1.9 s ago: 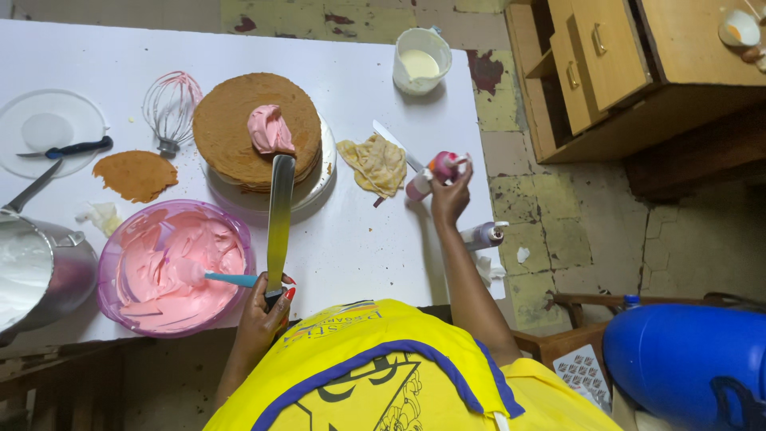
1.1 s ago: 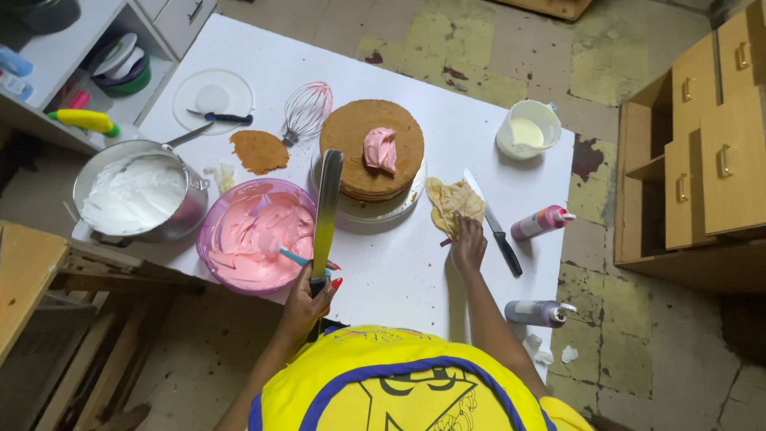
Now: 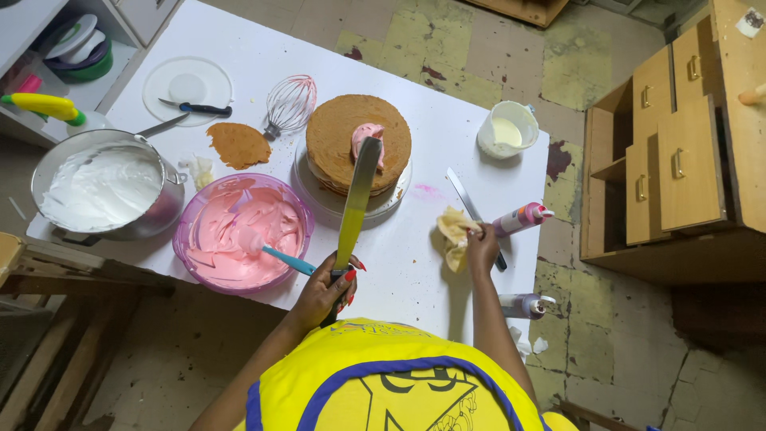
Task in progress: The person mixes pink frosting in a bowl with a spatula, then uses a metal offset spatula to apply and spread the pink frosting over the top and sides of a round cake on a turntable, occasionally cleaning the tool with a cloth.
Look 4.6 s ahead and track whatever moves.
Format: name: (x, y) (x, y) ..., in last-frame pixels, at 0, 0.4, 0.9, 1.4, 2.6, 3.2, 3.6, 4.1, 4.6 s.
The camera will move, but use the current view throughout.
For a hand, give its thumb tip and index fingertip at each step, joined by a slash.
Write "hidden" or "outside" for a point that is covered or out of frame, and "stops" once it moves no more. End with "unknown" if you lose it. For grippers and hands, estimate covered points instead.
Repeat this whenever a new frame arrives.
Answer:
metal icing spatula with black handle: (351, 230) (415, 232) (463, 281) (462, 276) (462, 242) (459, 251) (464, 241) stops
round layered cake: (358, 144) (358, 144) (363, 148) (393, 189) (408, 205) stops
white cake turntable: (354, 169) (354, 169) (357, 171) (384, 210) (398, 226) stops
left hand: (350, 274)/(359, 268) (405, 271)/(424, 264) (351, 215)/(350, 221) (394, 250)/(400, 256) (357, 246)/(357, 253) (365, 252)/(361, 255) (354, 260)/(350, 250) (357, 264)/(354, 254) (369, 276)/(364, 259)
right hand: (472, 232)/(478, 224) (432, 270)/(398, 276) (458, 316)/(445, 313) (468, 317)/(470, 290) (466, 277)/(470, 257) (464, 282)/(465, 263) (472, 271)/(470, 257) (466, 275)/(465, 263) (468, 285)/(468, 272)

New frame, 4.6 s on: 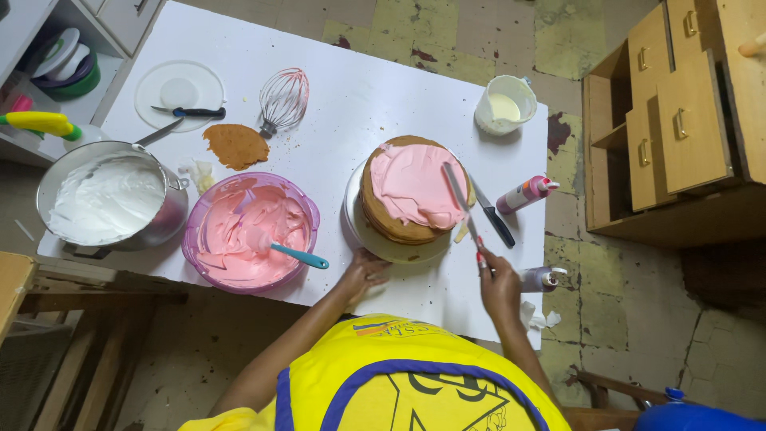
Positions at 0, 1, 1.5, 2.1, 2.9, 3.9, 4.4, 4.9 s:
metal icing spatula with black handle: (470, 225) (443, 234) (453, 225) (481, 216) (411, 221) (347, 181) (361, 193) (360, 195)
round layered cake: (414, 188) (419, 193) (420, 195) (420, 193) (419, 195) (407, 206) (395, 205) (412, 204)
white cake turntable: (402, 208) (405, 212) (405, 214) (407, 215) (405, 211) (386, 214) (375, 215) (390, 215)
left hand: (381, 264)/(374, 248) (373, 253)/(367, 246) (376, 251)/(367, 246) (376, 250)/(369, 246) (369, 246)/(361, 249) (351, 254)/(359, 249) (327, 278)/(345, 245) (363, 247)/(371, 249)
right hand: (481, 264)/(479, 251) (468, 269)/(458, 257) (470, 256)/(464, 245) (487, 253)/(483, 240) (434, 249)/(423, 238) (350, 183)/(355, 188) (363, 204)/(366, 199) (359, 201)/(367, 199)

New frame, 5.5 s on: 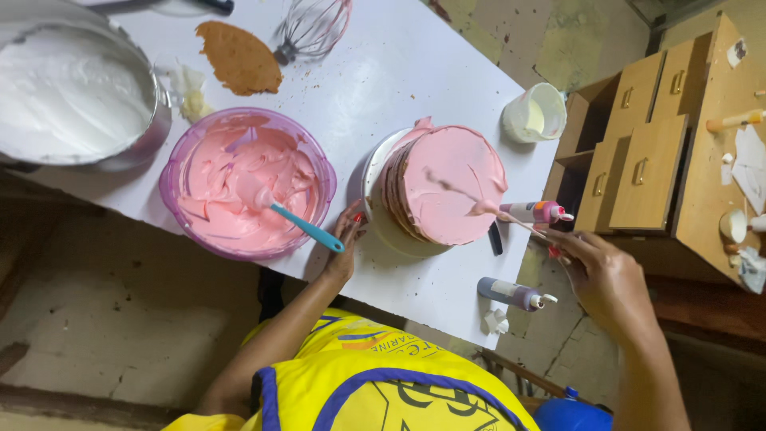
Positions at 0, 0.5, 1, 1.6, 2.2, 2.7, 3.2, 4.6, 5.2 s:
metal icing spatula with black handle: (515, 221) (504, 280) (476, 263) (481, 244) (533, 229) (442, 145) (435, 146) (440, 167) (503, 216)
round layered cake: (446, 186) (441, 179) (431, 176) (436, 179) (449, 183) (456, 193) (448, 197) (457, 192) (452, 188)
left hand: (357, 220)/(356, 203) (389, 234)/(380, 235) (391, 228)/(387, 224) (398, 225)/(390, 224) (383, 215)/(371, 211) (409, 243)/(407, 233) (396, 233)/(401, 230) (385, 212)/(385, 218) (381, 218)/(370, 206)
right hand: (562, 259)/(548, 232) (505, 292)/(501, 282) (478, 275)/(472, 265) (481, 260)/(474, 251) (538, 254)/(533, 240) (440, 147)/(454, 157) (433, 150)/(447, 155) (431, 175)/(442, 177) (522, 266)/(516, 237)

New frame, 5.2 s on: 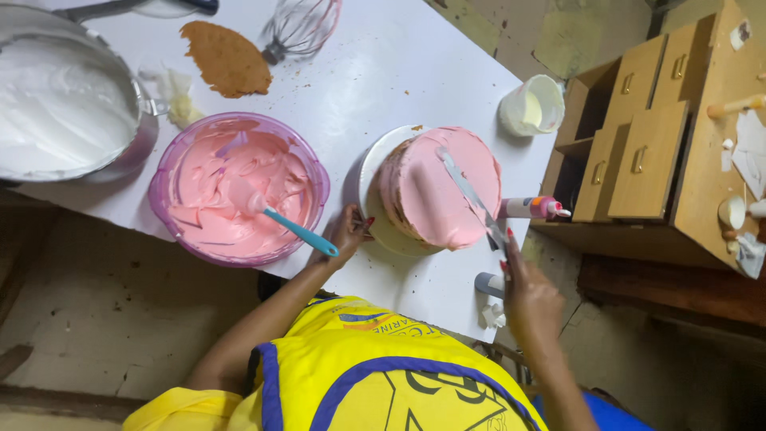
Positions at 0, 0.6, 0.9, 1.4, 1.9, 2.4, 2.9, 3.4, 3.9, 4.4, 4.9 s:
metal icing spatula with black handle: (490, 221) (496, 256) (452, 228) (465, 204) (477, 253) (493, 202) (497, 238) (487, 204) (434, 149) (435, 118) (411, 170)
left hand: (372, 219)/(361, 208) (395, 242)/(387, 234) (397, 243)/(391, 239) (367, 201)/(361, 202) (386, 230)/(380, 227) (379, 218)/(376, 222) (382, 220)/(374, 224) (378, 221)/(372, 222) (381, 225)/(366, 213) (387, 241)/(381, 227) (358, 214)/(367, 213)
right hand: (509, 273)/(503, 244) (486, 287)/(495, 266) (451, 272)/(452, 249) (468, 243)/(465, 224) (475, 289)/(474, 273) (498, 235)/(495, 222) (498, 274)/(498, 258) (499, 237)/(502, 215) (446, 148)/(411, 148) (447, 115)/(456, 132) (402, 181)/(411, 179)

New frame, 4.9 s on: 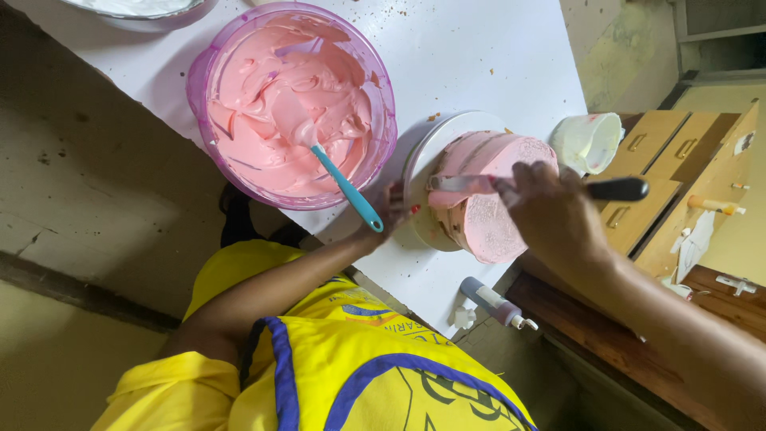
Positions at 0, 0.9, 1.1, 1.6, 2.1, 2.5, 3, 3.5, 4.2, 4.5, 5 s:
metal icing spatula with black handle: (527, 186) (552, 153) (528, 191) (537, 171) (571, 147) (529, 198) (528, 201) (548, 313) (486, 294) (484, 268) (468, 282)
round layered cake: (493, 196) (496, 201) (495, 196) (489, 194) (499, 196) (496, 196) (497, 193) (497, 194) (487, 130) (474, 117) (504, 151)
white cake turntable: (458, 182) (461, 183) (460, 181) (458, 181) (463, 180) (463, 182) (465, 181) (466, 181) (464, 149) (451, 139) (472, 159)
left hand: (400, 183)/(406, 185) (422, 221)/(420, 213) (414, 186)/(408, 193) (417, 200)/(414, 202) (424, 227)/(419, 220) (415, 176)/(405, 159) (413, 179)/(406, 175) (415, 202)/(405, 202) (417, 158)/(408, 161) (404, 132)/(399, 135) (431, 257)/(436, 236)
right hand: (512, 194)/(518, 194) (557, 146)/(570, 184) (509, 196)/(526, 207) (526, 176)/(543, 199) (576, 140)/(575, 174) (516, 198)/(528, 208) (507, 201)/(526, 215) (564, 341)/(554, 317) (482, 310)/(476, 302) (485, 279)/(480, 270) (468, 295)/(465, 282)

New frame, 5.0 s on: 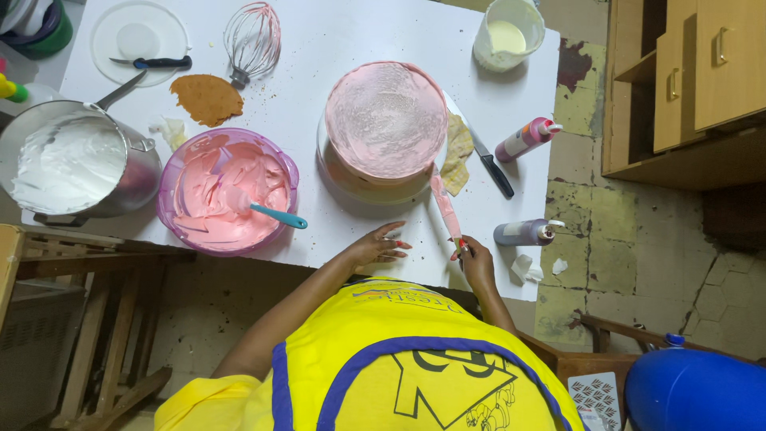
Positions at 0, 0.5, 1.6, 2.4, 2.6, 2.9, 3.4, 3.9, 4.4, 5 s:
metal icing spatula with black handle: (456, 237) (441, 252) (494, 242) (501, 285) (499, 279) (483, 259) (474, 208) (458, 238) (442, 251) (422, 263)
stained beige cloth: (456, 153) (456, 153) (456, 153) (478, 165) (472, 199) (452, 220) (438, 223) stops
left hand: (395, 236)/(399, 219) (354, 205)/(340, 190) (446, 191)/(489, 218) (475, 169)/(463, 161) (486, 185)/(463, 189) (456, 227)/(447, 207) (353, 201)/(338, 184) (355, 204)/(345, 192) (389, 234)/(393, 214) (359, 215)/(354, 196)
right hand: (463, 248)/(455, 239) (446, 263)/(443, 252) (491, 261)/(484, 257) (503, 298)/(495, 295) (499, 292)/(492, 288) (486, 273)/(480, 267) (480, 223)/(477, 211) (466, 253)/(462, 242) (446, 261)/(443, 252) (431, 273)/(426, 267)

